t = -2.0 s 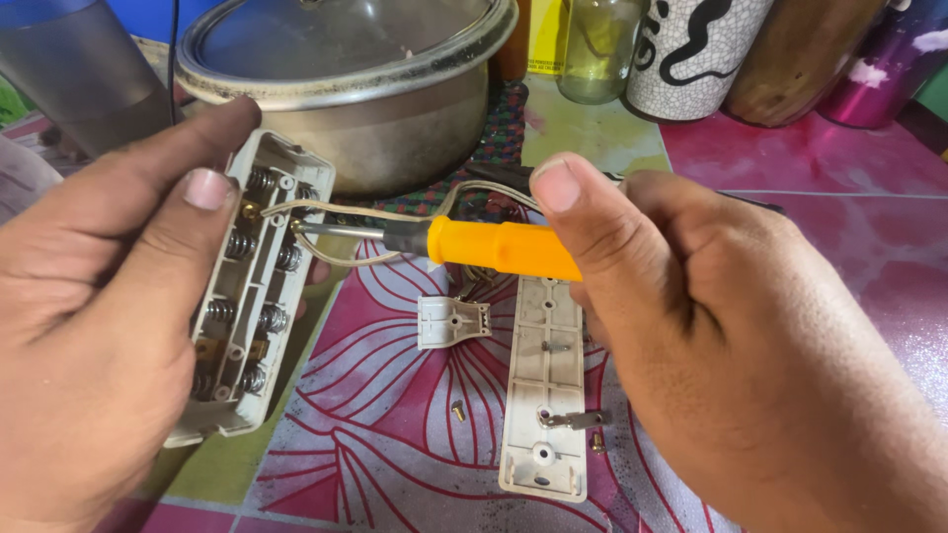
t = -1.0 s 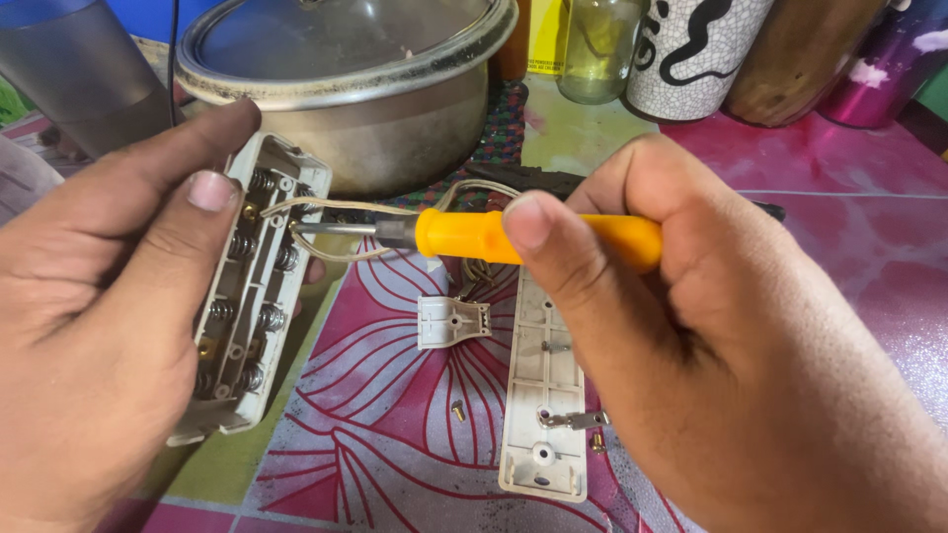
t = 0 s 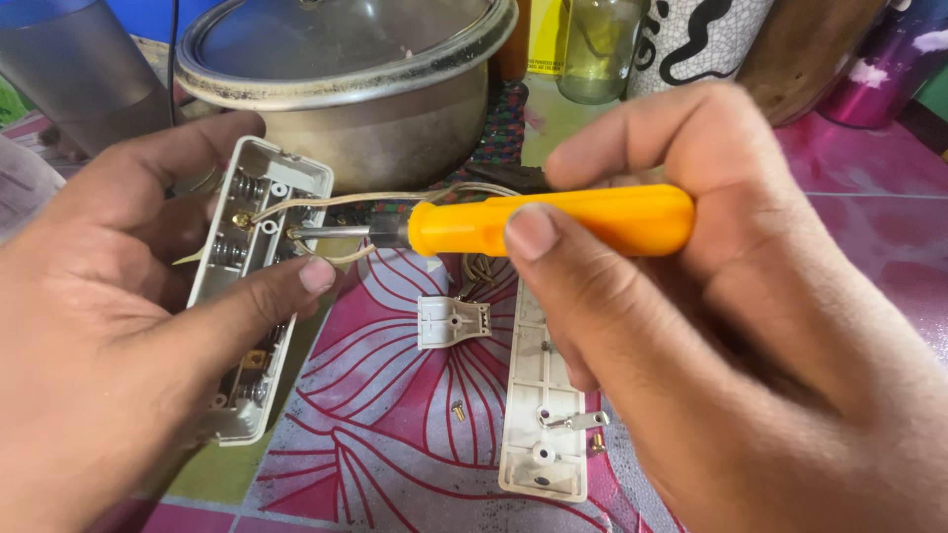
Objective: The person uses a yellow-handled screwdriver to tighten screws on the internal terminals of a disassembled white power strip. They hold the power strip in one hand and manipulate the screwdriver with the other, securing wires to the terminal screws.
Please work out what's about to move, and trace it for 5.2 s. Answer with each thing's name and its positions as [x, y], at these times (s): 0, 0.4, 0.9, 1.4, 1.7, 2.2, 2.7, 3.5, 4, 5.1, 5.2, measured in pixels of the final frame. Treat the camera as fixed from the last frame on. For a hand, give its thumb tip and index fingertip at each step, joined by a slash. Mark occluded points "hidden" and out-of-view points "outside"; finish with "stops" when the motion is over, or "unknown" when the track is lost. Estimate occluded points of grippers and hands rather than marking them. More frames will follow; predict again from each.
yellow-handled screwdriver: [474, 228] [464, 232] [478, 240] [470, 228] [470, 233] [577, 178] [568, 277] [579, 190] [568, 82] [531, 141] [527, 141]
open white power strip body: [255, 290] [253, 290] [256, 292] [255, 290] [252, 291] [251, 302] [322, 244] [328, 191] [302, 290] [275, 312] [274, 311]
beige two-wire power cord: [437, 194] [423, 187] [423, 187] [423, 187] [423, 187] [400, 148] [491, 77] outside [529, 160] [511, 220] [508, 219]
left hand: [313, 275]/[252, 129] [316, 270]/[253, 127] [319, 271]/[256, 131] [315, 266]/[252, 128] [319, 268]/[251, 128] [311, 258]/[247, 136] [345, 113]/[366, 90] [262, 19]/[385, 7] [345, 128]/[403, 169] [358, 218]/[395, 253] [338, 212]/[381, 232]
right hand: [529, 253]/[546, 201] [527, 240]/[562, 250] [581, 158]/[598, 281] [530, 221]/[558, 229] [537, 214]/[607, 280] [720, 76]/[681, 146] [520, 122]/[512, 181] [538, 24]/[503, 71] outside outside/[551, 51] outside/[546, 49]

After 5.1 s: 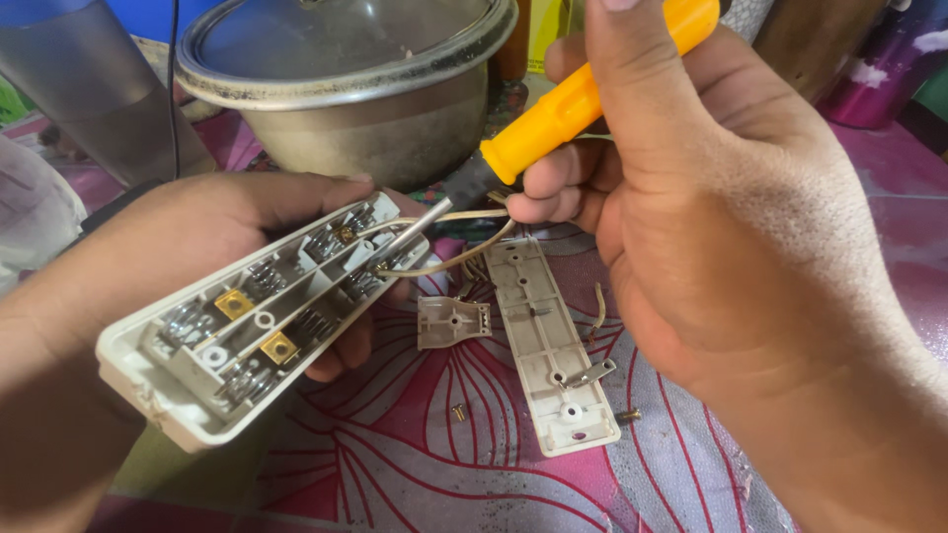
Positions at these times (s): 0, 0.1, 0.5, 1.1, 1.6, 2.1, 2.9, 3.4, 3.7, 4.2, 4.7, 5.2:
yellow-handled screwdriver: [530, 136] [527, 137] [522, 141] [521, 134] [497, 141] [503, 131] [583, 266] [572, 204] [538, 193] [522, 192] [533, 186] [555, 187]
open white power strip body: [274, 311] [273, 310] [264, 303] [257, 298] [254, 298] [277, 294] [276, 272] [319, 253] [345, 250] [359, 263] [345, 272] [346, 273]
beige two-wire power cord: [511, 216] [508, 215] [499, 213] [497, 203] [486, 203] [492, 197] [430, 213] [495, 109] [458, 90] [484, 58] [451, 83] [462, 67]
left hand: [357, 216]/[394, 252] [337, 211]/[380, 230] [330, 204]/[382, 236] [334, 222]/[396, 211] [339, 195]/[373, 229] [325, 190]/[360, 227] [319, 144]/[359, 192] [310, 97]/[369, 176] [321, 92]/[401, 157] [341, 99]/[418, 168] [336, 127]/[395, 214] [356, 157]/[444, 126]
right hand: outside/[550, 46] outside/[545, 44] outside/[542, 40] outside/[543, 39] [596, 50]/[565, 38] [615, 46]/[567, 12] [468, 179]/[489, 232] [436, 192]/[486, 197] [433, 188]/[456, 205] [466, 186]/[487, 190] [454, 185]/[475, 199] [440, 183]/[459, 167]

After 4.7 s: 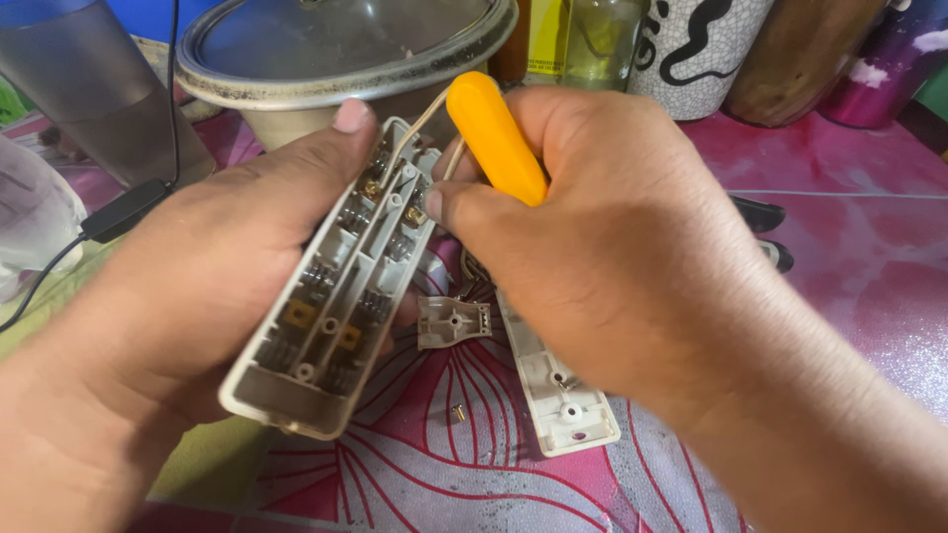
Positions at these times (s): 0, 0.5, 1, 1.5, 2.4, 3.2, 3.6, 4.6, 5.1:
yellow-handled screwdriver: [529, 192] [550, 193] [553, 200] [523, 193] [527, 208] [534, 207] [526, 210] [523, 202] [569, 199]
open white power strip body: [344, 277] [344, 279] [338, 289] [344, 297] [338, 291] [327, 294] [327, 299] [321, 302] [360, 318]
beige two-wire power cord: [447, 92] [458, 77] [463, 91] [432, 127] [416, 111] [396, 85] [387, 93] [386, 92] [368, 112]
left hand: [335, 134]/[393, 219] [354, 165]/[440, 133] [363, 191]/[440, 151] [376, 204]/[432, 188] [351, 190]/[430, 175] [327, 145]/[410, 171] [327, 155]/[388, 161] [337, 150]/[385, 165] [368, 172]/[378, 183]
right hand: [451, 191]/[472, 204] [437, 189]/[456, 174] [442, 170]/[449, 160] [446, 188]/[473, 205] [429, 183]/[457, 142] [426, 186]/[409, 144] [407, 199]/[404, 146] [399, 188]/[396, 157] [582, 4]/[519, 90]

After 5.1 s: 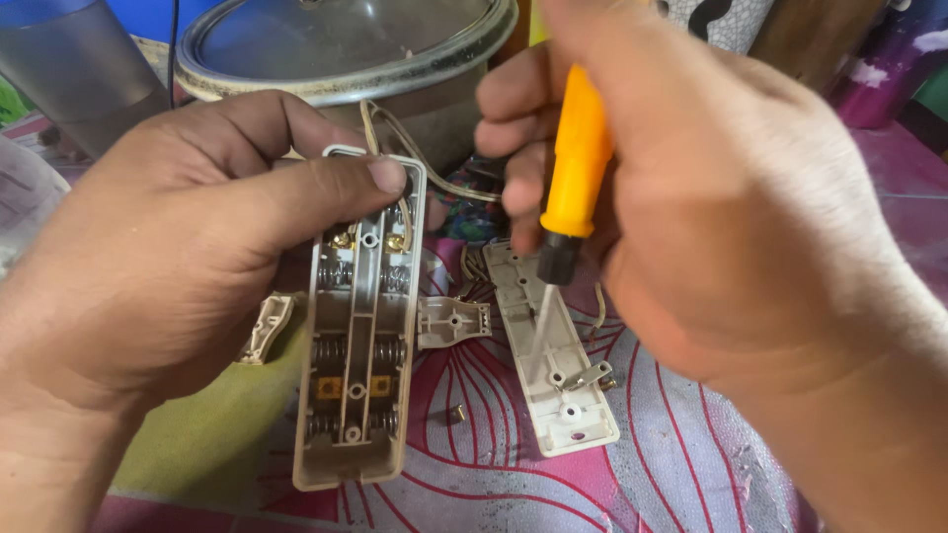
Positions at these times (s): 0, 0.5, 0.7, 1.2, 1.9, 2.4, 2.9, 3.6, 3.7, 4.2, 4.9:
yellow-handled screwdriver: [572, 197] [533, 113] [530, 106] [509, 124] [482, 137] [484, 138] [483, 137] [460, 149] [458, 156] [466, 176] [471, 161]
open white power strip body: [361, 315] [329, 350] [329, 354] [322, 356] [305, 365] [293, 369] [290, 371] [279, 364] stops
beige two-wire power cord: [370, 108] [347, 146] [344, 150] [349, 165] [348, 175] [346, 177] [347, 180] [333, 183] stops
left hand: [370, 169]/[380, 181] [353, 191]/[357, 211] [359, 203]/[363, 209] [364, 208]/[375, 225] [350, 219]/[343, 199] [351, 223]/[351, 196] [352, 226]/[350, 197] [341, 231]/[321, 191] [338, 238]/[314, 190] [339, 237]/[315, 184] [340, 232]/[328, 187]
right hand: [587, 0]/[523, 87] outside/[563, 17] outside outside/[511, 54] [507, 1]/[474, 108] [520, 1]/[477, 116] [519, 3]/[468, 136] [522, 26]/[467, 88] [521, 22]/[468, 87] [481, 27]/[513, 104] [549, 27]/[517, 72]

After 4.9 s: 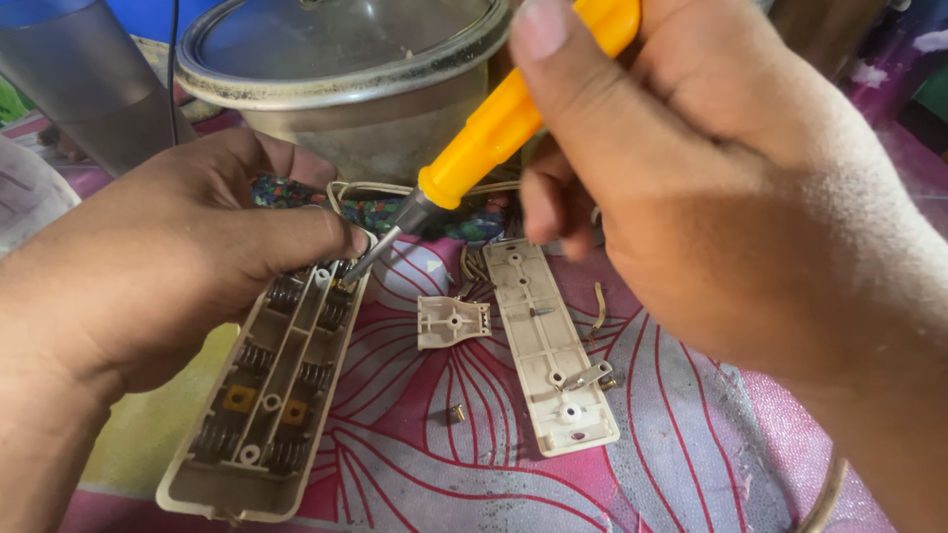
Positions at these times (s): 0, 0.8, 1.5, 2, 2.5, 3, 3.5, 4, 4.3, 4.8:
yellow-handled screwdriver: [467, 158] [455, 174] [448, 169] [456, 249] [438, 260] [439, 269] [436, 267] [439, 275] stops
open white power strip body: [279, 367] [278, 367] [275, 378] [229, 370] [226, 376] [231, 378] stops
beige two-wire power cord: [335, 185] [332, 186] [335, 188] [300, 186] [289, 187] stops
left hand: [339, 232]/[328, 186] [338, 247]/[314, 193] [342, 250]/[315, 185] [303, 249]/[277, 210] [290, 263]/[256, 187] [293, 261]/[257, 168] [299, 258]/[258, 177] [302, 260]/[265, 193] stops
right hand: [542, 22]/[513, 68] [463, 4]/[498, 83] [498, 47]/[484, 118] [512, 261]/[499, 250] [477, 281]/[486, 272] [493, 255]/[506, 286] [462, 280]/[484, 260] [496, 264]/[538, 298] [491, 253]/[560, 304] [468, 278]/[493, 291]

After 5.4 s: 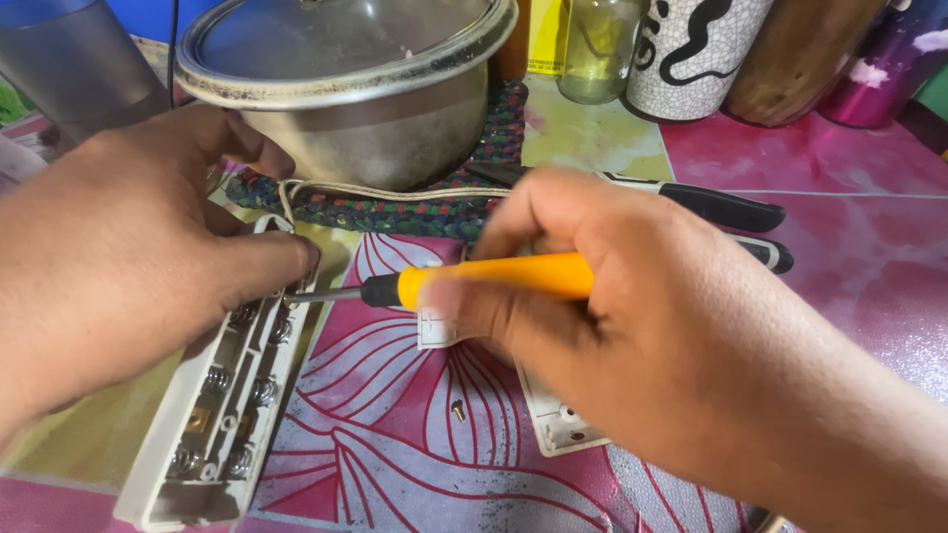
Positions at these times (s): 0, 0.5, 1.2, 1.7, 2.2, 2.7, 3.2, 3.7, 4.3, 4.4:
yellow-handled screwdriver: [438, 286] [439, 296] [439, 304] [443, 300] [449, 308] [449, 293] [455, 302] [457, 298] [466, 306] [466, 298]
open white power strip body: [228, 373] [228, 372] [228, 371] [233, 371] [243, 372] stops
left hand: [303, 256]/[266, 184] [306, 257]/[266, 188] [312, 259]/[262, 180] [312, 261]/[267, 179] [317, 255]/[271, 172] stops
right hand: [450, 296]/[511, 307] [472, 295]/[528, 344] [437, 316]/[509, 349] [434, 350]/[502, 331] [426, 359]/[476, 306] [429, 323]/[483, 324] [438, 350]/[470, 303] [427, 329]/[459, 327] [441, 352]/[477, 306] [449, 347]/[479, 305]

